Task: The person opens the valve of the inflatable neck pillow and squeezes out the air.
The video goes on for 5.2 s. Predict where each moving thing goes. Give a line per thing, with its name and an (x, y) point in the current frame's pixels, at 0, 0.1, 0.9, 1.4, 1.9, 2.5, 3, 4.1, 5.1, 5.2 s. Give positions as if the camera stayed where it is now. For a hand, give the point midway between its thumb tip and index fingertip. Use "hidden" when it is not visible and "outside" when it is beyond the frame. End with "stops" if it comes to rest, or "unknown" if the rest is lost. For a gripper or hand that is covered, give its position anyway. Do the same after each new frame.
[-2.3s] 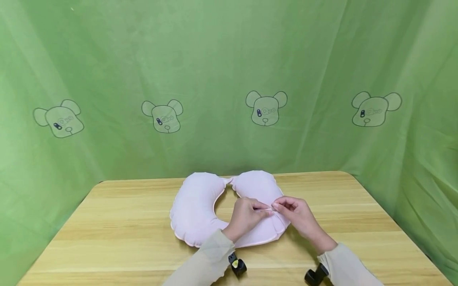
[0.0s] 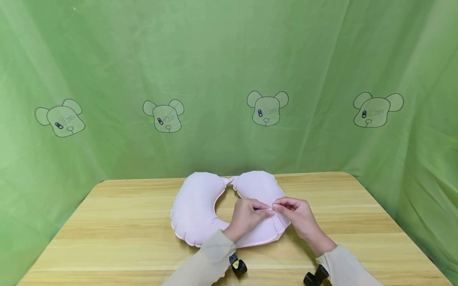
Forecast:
left hand: (282, 209) (282, 209) (282, 210) (282, 210) (280, 209) (277, 209) (276, 211) (275, 215) stops
right hand: (283, 205) (283, 204) (285, 205) (287, 206) (283, 210) (283, 211) (282, 213) (282, 217) stops

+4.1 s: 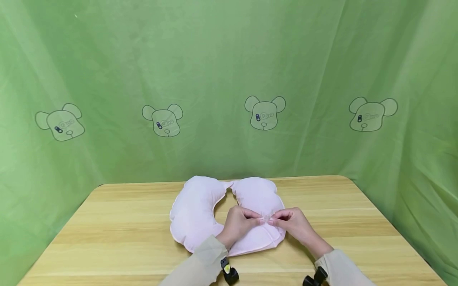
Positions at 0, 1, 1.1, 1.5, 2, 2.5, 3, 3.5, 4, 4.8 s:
pink inflatable neck pillow: (210, 229) (211, 229) (210, 229) (211, 229) (211, 229) (211, 229) (203, 223) (215, 234) stops
left hand: (274, 218) (273, 220) (272, 220) (273, 220) (272, 220) (273, 220) (262, 211) (227, 196) (208, 192) (212, 206)

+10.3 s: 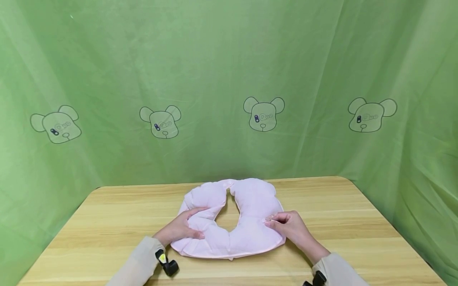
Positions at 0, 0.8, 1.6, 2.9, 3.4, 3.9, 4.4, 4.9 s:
left hand: (218, 220) (219, 220) (219, 221) (220, 223) (221, 224) (221, 224) (219, 217) (227, 201)

